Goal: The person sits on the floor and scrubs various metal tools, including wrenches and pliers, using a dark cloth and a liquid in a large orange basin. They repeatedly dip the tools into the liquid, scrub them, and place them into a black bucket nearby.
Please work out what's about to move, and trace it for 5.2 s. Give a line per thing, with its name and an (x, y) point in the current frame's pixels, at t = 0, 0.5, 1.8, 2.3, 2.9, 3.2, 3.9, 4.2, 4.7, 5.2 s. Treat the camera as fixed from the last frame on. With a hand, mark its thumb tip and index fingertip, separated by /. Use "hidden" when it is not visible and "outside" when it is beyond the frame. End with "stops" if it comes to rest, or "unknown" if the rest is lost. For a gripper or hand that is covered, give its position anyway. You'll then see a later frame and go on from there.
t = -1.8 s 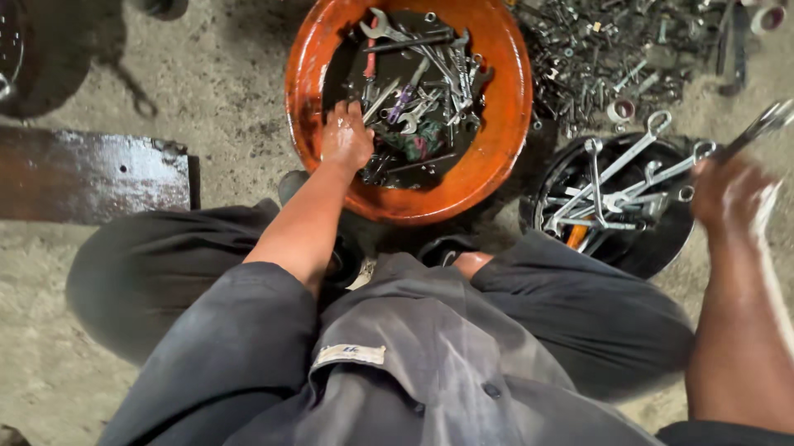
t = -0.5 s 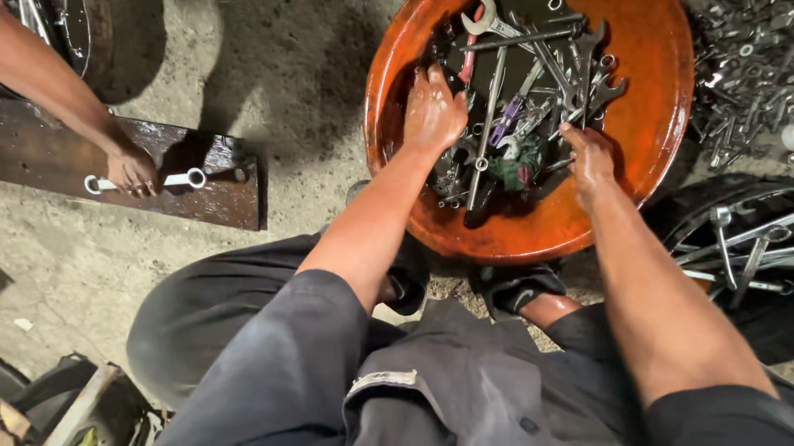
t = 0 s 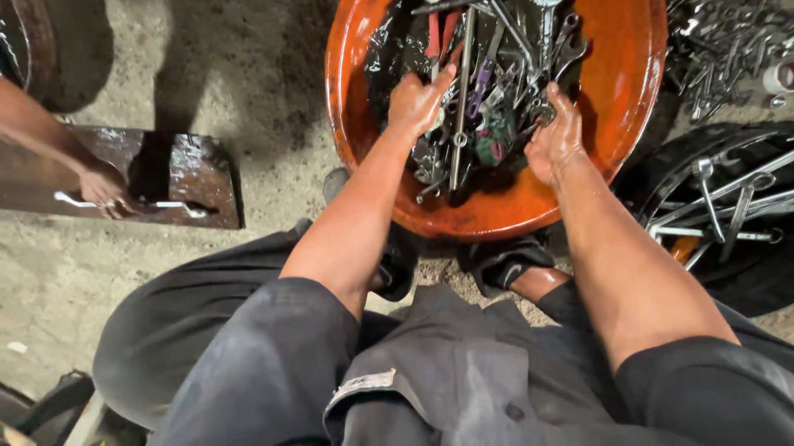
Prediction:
ratchet wrench with blue-black handle: hidden hidden hidden hidden hidden hidden (451, 173) (432, 145) (425, 175) (444, 187)
dark green cloth: (496, 130) (487, 127) (490, 120) (462, 131) (496, 107) (476, 136) (500, 165) (542, 113) (463, 135) (431, 139)
steel sliding T-handle bar: (463, 102) (469, 88) (424, 124) (402, 97) (363, 136) stops
bunch of wrenches and pliers: (494, 77) (483, 108) (457, 140) stops
left hand: (455, 83)/(427, 105) (457, 109)/(467, 115) (422, 132)/(406, 130) (387, 123)/(383, 127) (417, 146)/(418, 134) (429, 156)/(420, 142) (464, 184)/(446, 159) (435, 152)/(431, 162) (450, 158)/(459, 150) (469, 159)/(466, 150)
right hand: (546, 92)/(532, 103) (519, 103)/(504, 107) (472, 164)/(473, 124) (463, 156)/(473, 123) (488, 132)/(476, 109) (479, 149)/(480, 129) (459, 123)/(464, 105) (499, 111)/(520, 87) (466, 125)/(475, 94) (457, 145)/(456, 131)

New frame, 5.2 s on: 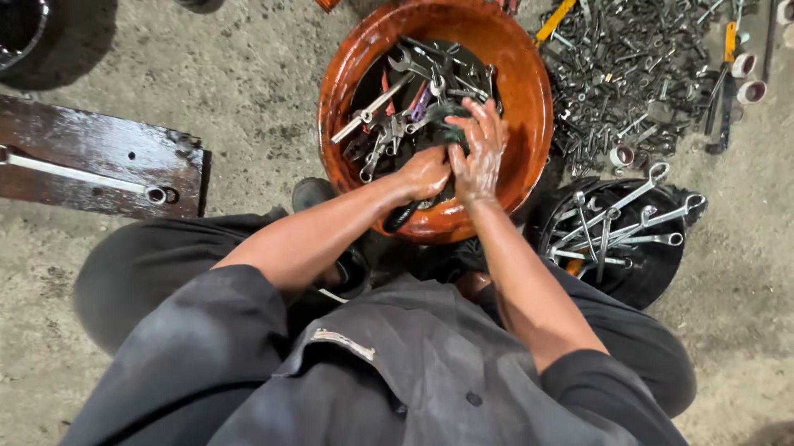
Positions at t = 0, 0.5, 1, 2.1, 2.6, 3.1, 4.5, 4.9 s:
ratchet wrench with blue-black handle: (424, 186) (432, 184) (450, 168) (443, 143) (424, 148) (407, 140) (393, 121) (398, 126)
dark green cloth: (449, 124) (458, 138) (515, 115) (492, 116) (474, 132) (434, 127) (433, 151) (435, 155)
left hand: (453, 164)/(449, 157) (450, 172)/(447, 178) (467, 160)/(458, 169) (471, 134)/(461, 121) (425, 70)/(431, 105) (420, 80)/(448, 100) (345, 59)/(374, 83) (386, 56)/(407, 67)
right hand: (456, 142)/(461, 128) (459, 142)/(464, 124) (509, 110)/(504, 106) (497, 113)/(483, 112) (491, 106)/(467, 121) (418, 146)/(427, 128) (420, 174)/(448, 137) (410, 182)/(453, 116)

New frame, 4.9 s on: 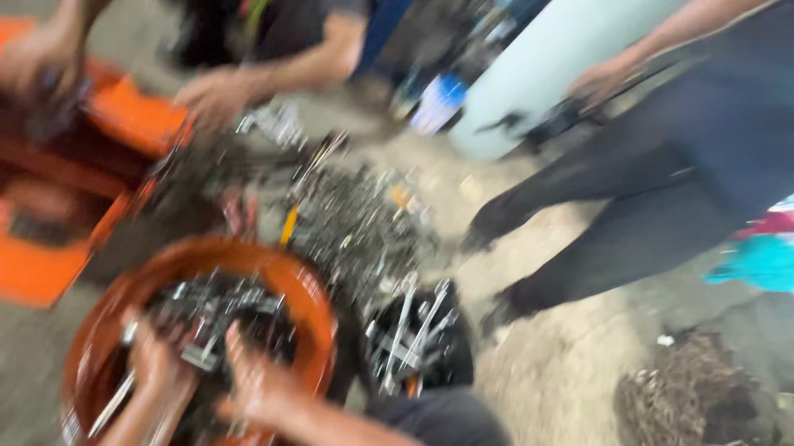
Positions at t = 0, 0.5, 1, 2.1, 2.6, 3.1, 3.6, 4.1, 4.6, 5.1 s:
ratchet wrench with blue-black handle: (189, 353) (197, 345) (202, 339) (197, 340) (183, 347) (200, 342) (207, 339) (222, 320) (225, 330) (194, 332)
dark green cloth: (236, 362) (240, 366) (247, 366) (253, 380) (241, 372) (250, 384) (270, 357) (242, 330) (250, 356) (302, 355)
left hand: (152, 302)/(182, 299) (135, 300)/(174, 314) (131, 281)/(179, 298) (176, 293)/(188, 327) (177, 316)/(192, 329) (185, 302)/(201, 325) (200, 316)/(222, 328) (218, 301)/(242, 303) (218, 299)/(236, 318) (189, 303)/(207, 320)
right hand: (216, 402)/(239, 323) (236, 390)/(240, 350) (236, 387)/(240, 359) (243, 398)/(233, 380) (244, 396)/(248, 360) (250, 414)/(245, 366) (249, 359)/(252, 338) (236, 341)/(234, 316) (248, 351)/(240, 337) (298, 343)/(294, 327)

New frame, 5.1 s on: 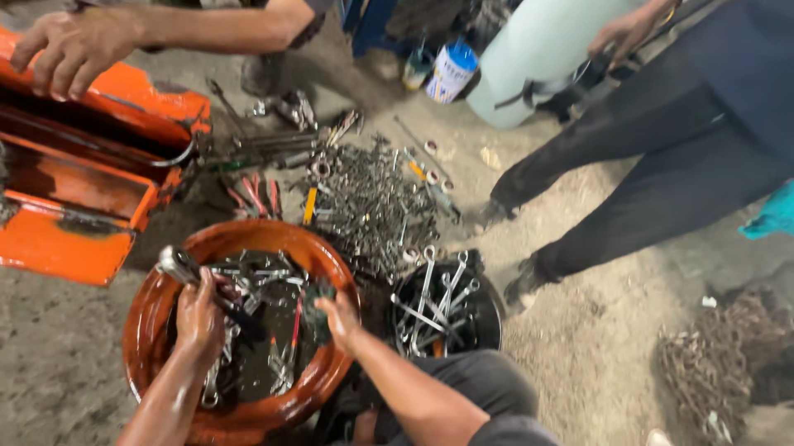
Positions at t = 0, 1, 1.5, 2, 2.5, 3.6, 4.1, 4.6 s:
ratchet wrench with blue-black handle: (213, 295) (212, 285) (218, 301) (229, 313) (240, 308) (254, 313) (269, 331) (249, 312)
dark green cloth: (318, 312) (274, 326) (284, 331) (301, 316) (294, 279) (271, 284) (297, 279) (319, 276)
left hand: (205, 268)/(223, 283) (198, 251)/(203, 267) (236, 264)/(234, 277) (248, 272)/(246, 284) (252, 287)/(252, 289) (271, 286)/(283, 287) (282, 272)/(293, 285) (256, 263)/(267, 273)
right hand: (313, 301)/(308, 286) (289, 347)/(282, 319) (299, 354)/(281, 334) (303, 320)/(299, 295) (296, 295)/(289, 266) (264, 284)/(264, 261) (307, 249)/(308, 256) (313, 244)/(310, 252)

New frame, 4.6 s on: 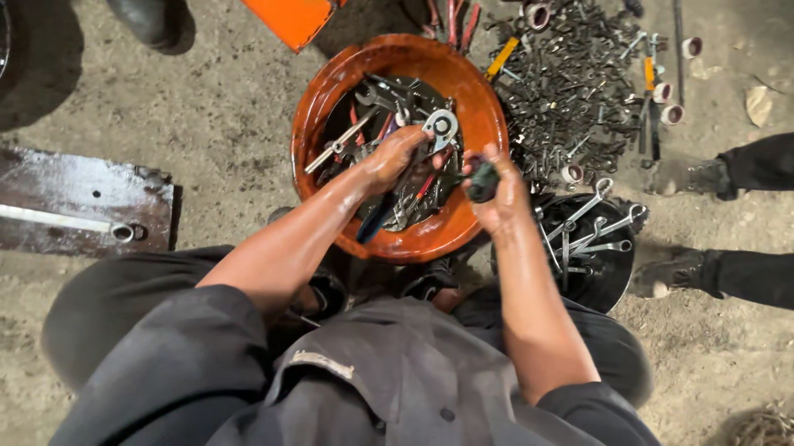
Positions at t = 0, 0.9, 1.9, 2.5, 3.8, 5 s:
ratchet wrench with blue-black handle: (404, 176) (408, 190) (405, 194) (400, 194) (406, 192) (420, 170)
dark green cloth: (481, 180) (482, 168) (472, 165) (445, 169) (451, 131) (468, 129)
left hand: (436, 131)/(440, 148) (431, 146)/(437, 158) (421, 154)/(428, 171) (434, 155)/(436, 168) (433, 112)/(438, 163) (445, 106)/(441, 150)
right hand: (498, 144)/(487, 150) (490, 149)/(487, 141) (472, 148)/(478, 128) (486, 106)/(467, 141) (451, 137)/(461, 111) (467, 122)/(465, 126)

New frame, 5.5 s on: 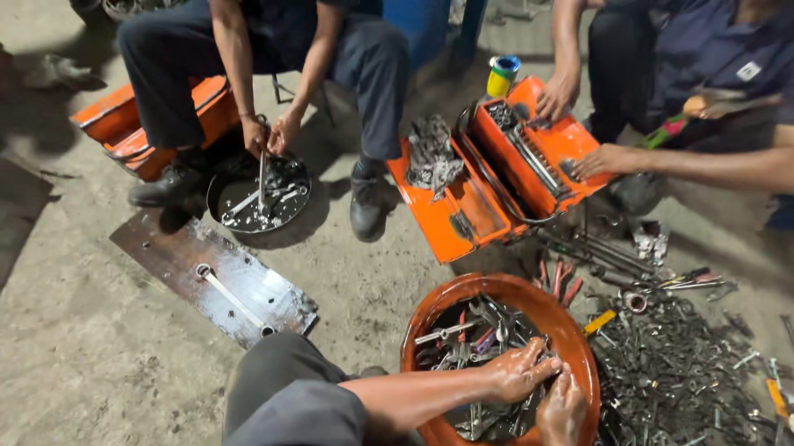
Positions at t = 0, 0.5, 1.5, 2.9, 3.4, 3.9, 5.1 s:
ratchet wrench with blue-black handle: (515, 378) (495, 376) (494, 370) (536, 361) (503, 344) (500, 356) (525, 330)
dark green cloth: hidden hidden hidden (557, 402) (518, 380) (519, 380) (527, 333)
left hand: (558, 363)/(545, 354) (540, 343)/(549, 360) (535, 347)/(530, 352) (552, 328)/(545, 336) (506, 288)/(503, 297) (518, 342)/(516, 338) (535, 299)/(543, 308)
right hand: (562, 371)/(565, 359) (538, 351)/(540, 342) (554, 349)/(535, 354) (525, 375)/(524, 366) (509, 412)/(519, 395) (523, 394)/(534, 375) (525, 357)/(544, 342)

